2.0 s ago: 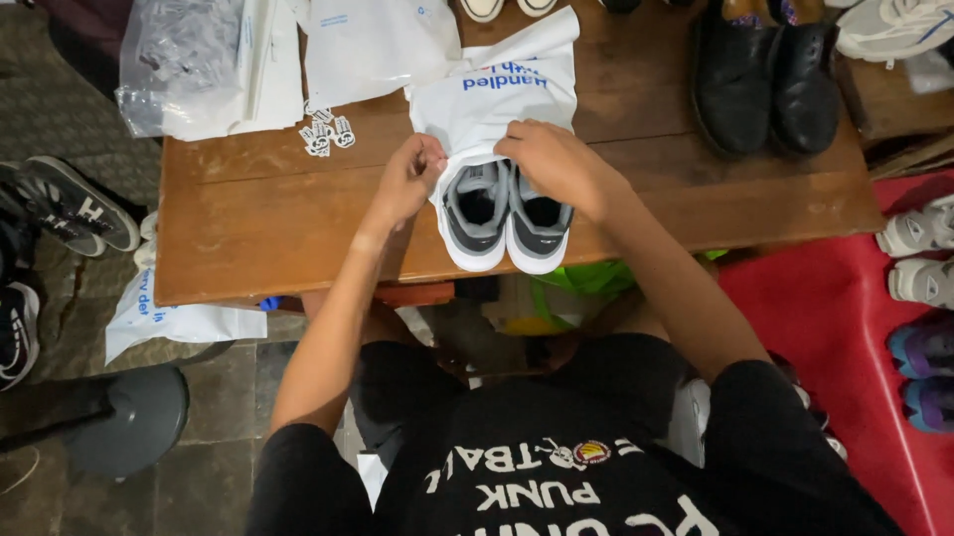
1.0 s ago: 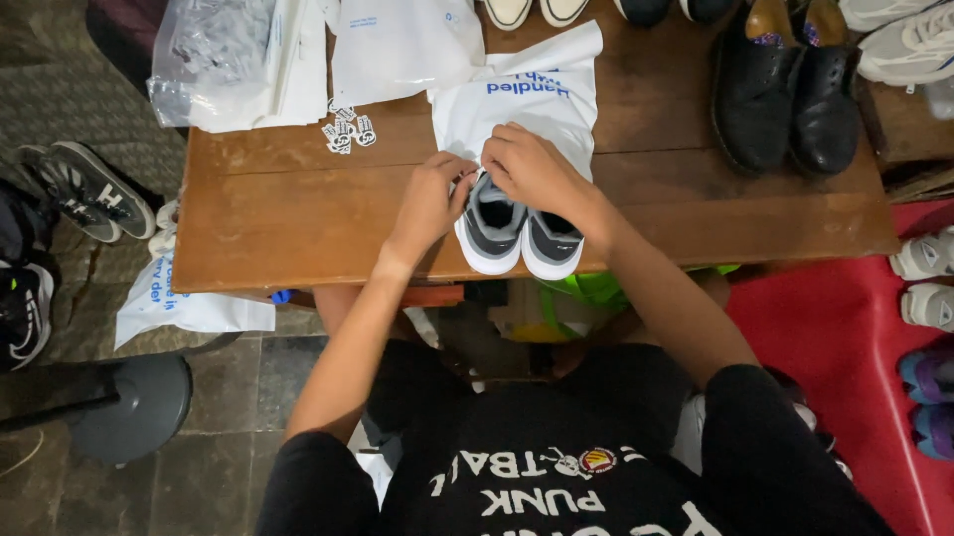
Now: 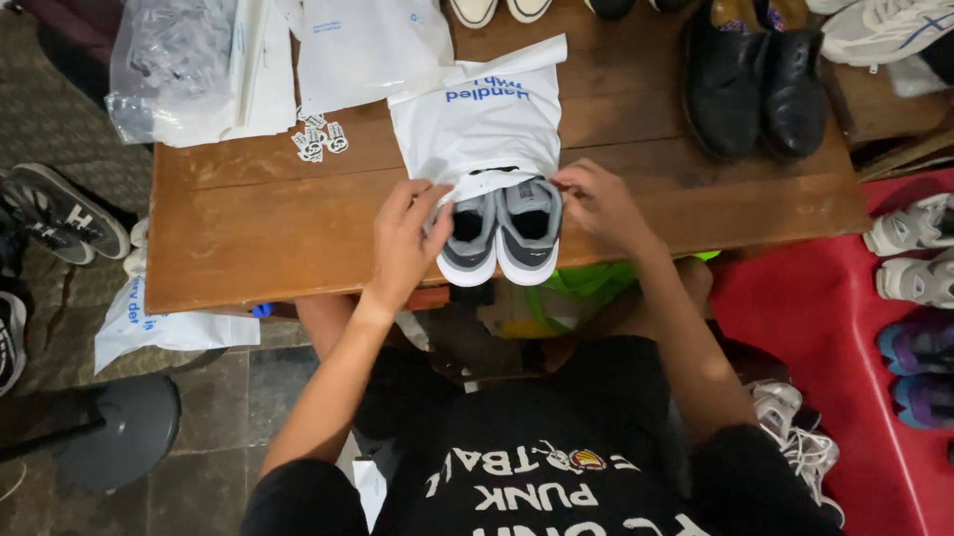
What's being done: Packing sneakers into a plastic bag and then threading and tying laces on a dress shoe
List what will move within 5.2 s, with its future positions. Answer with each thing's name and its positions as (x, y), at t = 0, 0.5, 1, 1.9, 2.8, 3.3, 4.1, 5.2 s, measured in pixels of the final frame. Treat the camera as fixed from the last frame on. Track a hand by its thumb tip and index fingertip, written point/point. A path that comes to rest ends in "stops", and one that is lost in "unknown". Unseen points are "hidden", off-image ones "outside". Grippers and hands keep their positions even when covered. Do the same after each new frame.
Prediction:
grey and white sneaker: (468, 238) (453, 226) (457, 228) (463, 239) (463, 239) (463, 239) (463, 239) (457, 208)
grey and white sneaker: (529, 234) (539, 234) (541, 231) (526, 238) (526, 238) (526, 238) (526, 238) (529, 207)
left hand: (449, 204)/(449, 187) (546, 258)/(543, 215) (547, 254)/(556, 222) (427, 237)/(427, 217) (431, 244)/(425, 219) (422, 223)/(423, 217) (420, 229)/(421, 229) (414, 206)/(411, 217)
right hand: (562, 199)/(553, 181) (552, 188)/(550, 185) (570, 224)/(564, 194) (566, 216)/(566, 211) (566, 221)/(564, 220) (566, 216)/(558, 221) (566, 217)/(561, 216) (567, 200)/(580, 215)

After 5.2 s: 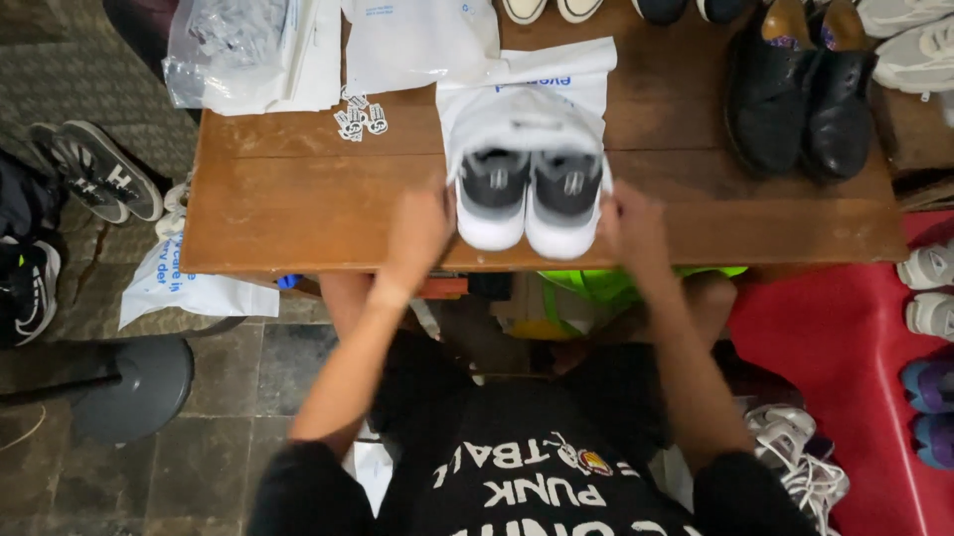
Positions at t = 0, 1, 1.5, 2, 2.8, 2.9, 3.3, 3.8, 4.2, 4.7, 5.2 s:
white plastic bag with blue lettering: (525, 107) (551, 96) (564, 76) (580, 50) (546, 195) (542, 197) (537, 196) (529, 211) (550, 234) (573, 208) (568, 195)
grey and white sneaker: (492, 197) (511, 19) hidden hidden hidden hidden hidden hidden hidden hidden hidden
grey and white sneaker: (563, 203) (652, 17) hidden hidden hidden hidden hidden hidden hidden hidden hidden
right hand: (601, 200)/(612, 216) (748, 11)/(774, 12) unknown

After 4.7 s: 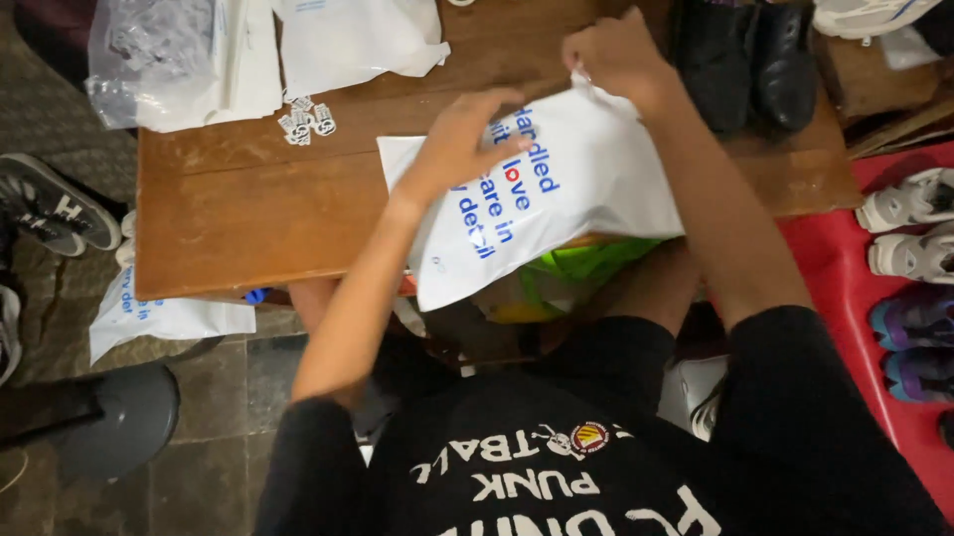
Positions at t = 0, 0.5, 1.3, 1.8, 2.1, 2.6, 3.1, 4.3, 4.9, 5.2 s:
white plastic bag with blue lettering: (537, 186) (528, 172) (521, 122) (513, 93) (516, 91) (515, 107) (491, 170) (490, 168) (497, 169) (496, 172)
left hand: (532, 150)/(527, 111) (478, 170)/(452, 170) outside/(373, 25) outside/(288, 36) outside/(343, 30) (346, 14)/(325, 9) (393, 60)/(394, 46) (491, 72)/(473, 64) (483, 74)/(476, 77) (445, 87)/(449, 69)
right hand: (590, 67)/(580, 75) (676, 67)/(691, 67) outside unknown

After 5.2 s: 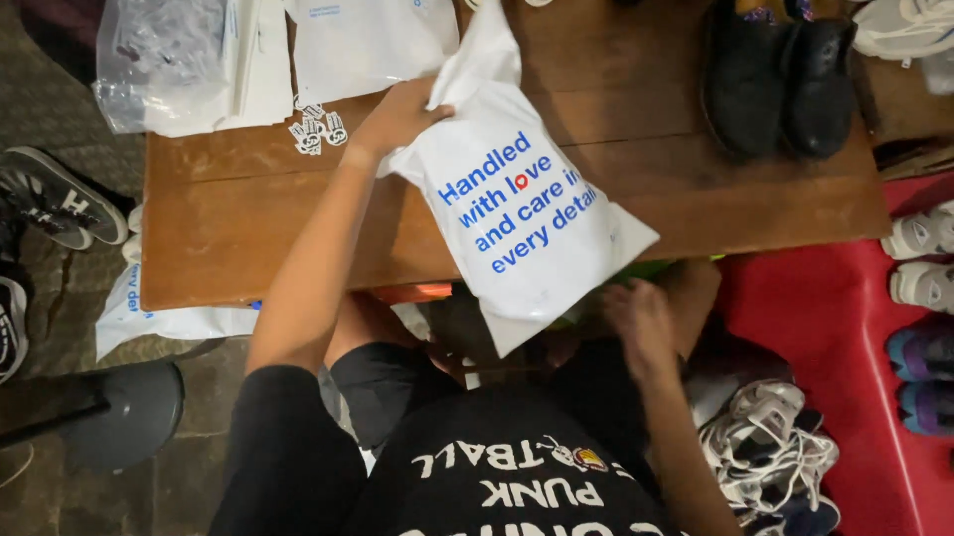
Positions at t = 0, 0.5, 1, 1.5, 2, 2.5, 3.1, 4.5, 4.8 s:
white plastic bag with blue lettering: (510, 194) (426, 256) (208, 197) (202, 200) (195, 206) stops
black leather dress shoe: (742, 80) (742, 80) (742, 80) (742, 80) (742, 80) (742, 80) (742, 80) (562, 135) (476, 162)
black leather dress shoe: (817, 80) (817, 80) (817, 80) (817, 80) (817, 80) (817, 80) (817, 80) (621, 158) (538, 170)
blue and red patterned shoelace: (757, 15) (757, 15) (757, 15) (757, 15) (757, 15) (757, 15) (757, 15) (566, 83) (477, 107)
left hand: (460, 105)/(463, 84) (319, 228)/(311, 216) (98, 194)/(91, 178) (90, 208)/(93, 196) (2, 200)/outside (484, 199)/(471, 158) (489, 201)/(475, 164) (481, 190)/(470, 154) (466, 191)/(442, 156)
right hand: (645, 287)/(632, 282) (524, 265)/(528, 246) (324, 191)/(345, 181) (317, 184)/(334, 189) (344, 186)/(351, 189) (494, 200)/(506, 161) (543, 171)/(562, 144) (575, 83)/(609, 68) (497, 108)/(513, 95)

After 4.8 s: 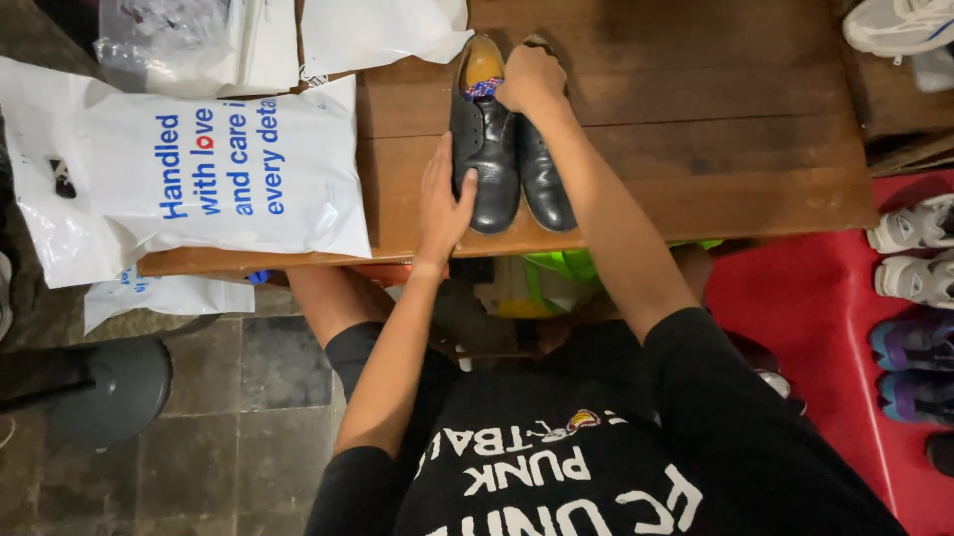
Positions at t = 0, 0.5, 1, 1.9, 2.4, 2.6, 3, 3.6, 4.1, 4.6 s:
black leather dress shoe: (484, 137) (486, 122) (486, 125) (485, 120) (486, 126) (488, 143) (489, 146) (487, 145) (487, 146) (496, 153)
black leather dress shoe: (543, 152) (546, 122) (568, 122) (570, 109) (573, 117) (568, 134) (577, 142) (649, 62) (601, 16) (602, 26)
left hand: (471, 170)/(448, 134) (523, 207)/(459, 134) (514, 210)/(457, 143) (520, 168)/(499, 120) (518, 187)/(502, 137) (480, 192)/(452, 147) (475, 186)/(457, 150) (476, 186)/(459, 150) (477, 189)/(460, 150) (491, 195)/(469, 153)
right hand: (503, 91)/(518, 80) (523, 209)/(578, 138) (538, 210)/(603, 145) (548, 159)/(592, 112) (538, 185)/(565, 131) (583, 156)/(580, 108) (601, 110)/(590, 106) (682, 78)/(697, 61) (617, 41)/outside (490, 105)/(481, 108)

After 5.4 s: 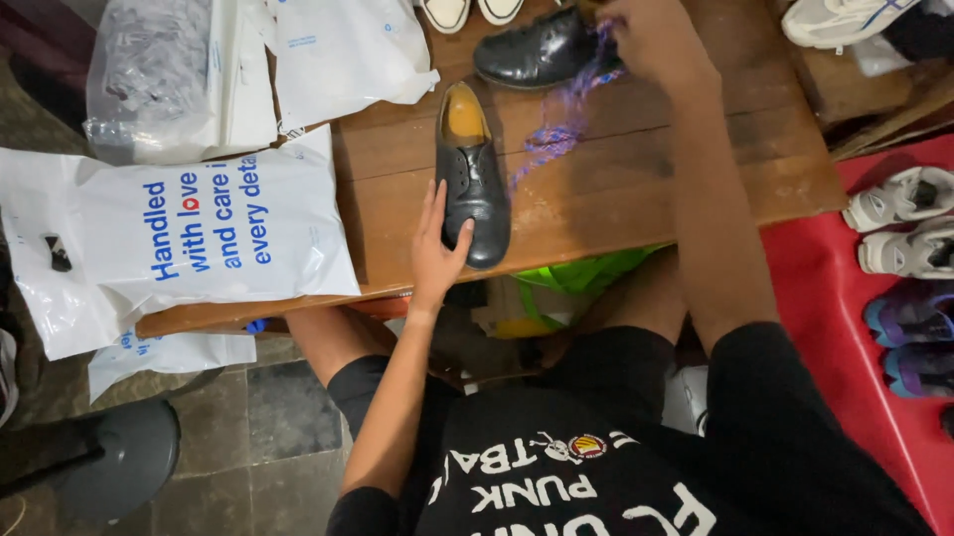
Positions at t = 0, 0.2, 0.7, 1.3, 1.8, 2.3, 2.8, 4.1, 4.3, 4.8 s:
blue and red patterned shoelace: (558, 131) (573, 128) (552, 150) (363, 137) (365, 59) (472, 151) (477, 107) (462, 132) (457, 127) (454, 133)
left hand: (469, 221)/(444, 183) (466, 194)/(445, 158) (486, 46)/(483, 72) outside/(142, 45) outside (386, 84)/(386, 111) (413, 109)/(418, 146) (448, 135)/(431, 154) (444, 138)/(426, 155) (455, 144)/(430, 159)
right hand: (617, 26)/(598, 23) (609, 34)/(590, 42) (584, 57)/(591, 79) (749, 29)/(760, 50) (740, 68)/(734, 86) (574, 64)/(563, 58) (540, 93)/(573, 112) (478, 145)/(480, 143) stops

